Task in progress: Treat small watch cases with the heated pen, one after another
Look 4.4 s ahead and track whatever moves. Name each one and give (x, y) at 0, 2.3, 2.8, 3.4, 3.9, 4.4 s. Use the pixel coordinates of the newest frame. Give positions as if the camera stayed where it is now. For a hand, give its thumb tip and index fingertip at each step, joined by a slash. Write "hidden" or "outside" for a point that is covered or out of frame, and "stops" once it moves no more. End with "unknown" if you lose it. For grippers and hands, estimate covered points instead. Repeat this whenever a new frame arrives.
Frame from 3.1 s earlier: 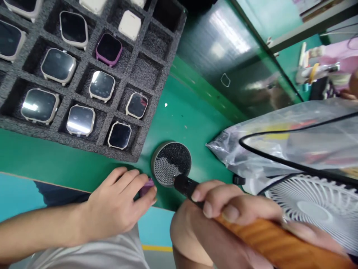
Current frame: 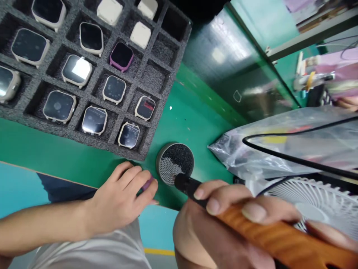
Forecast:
orange heated pen with black tip: (266, 232) hidden hidden (238, 236) (271, 221) hidden

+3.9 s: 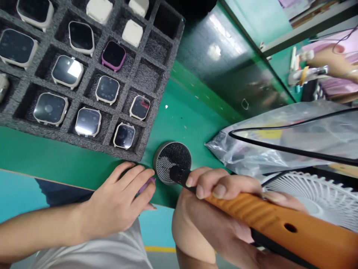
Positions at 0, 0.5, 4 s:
orange heated pen with black tip: (266, 218) hidden (320, 255)
left hand: (151, 200)/(154, 184) (150, 194)/(155, 186) (140, 194)/(155, 189)

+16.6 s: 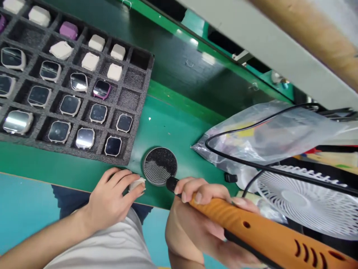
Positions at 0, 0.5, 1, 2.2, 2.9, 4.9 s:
orange heated pen with black tip: (257, 228) (237, 209) (235, 208) (198, 230) (196, 227) hidden
right hand: outside/(242, 204) (246, 237)/(221, 190) (249, 242)/(222, 189) outside/(207, 215) (224, 238)/(201, 214) unknown

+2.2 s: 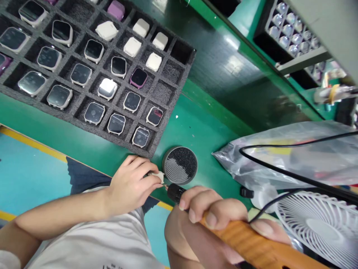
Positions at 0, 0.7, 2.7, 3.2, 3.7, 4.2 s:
orange heated pen with black tip: (246, 241) (244, 237) hidden (274, 209) (258, 200) (235, 214)
left hand: (160, 183)/(161, 183) (161, 183)/(161, 180) (155, 185)/(163, 179) (158, 189)/(160, 183) (155, 189)/(160, 184) (159, 187)/(163, 183)
right hand: outside/(263, 228) (279, 256)/(257, 226) unknown

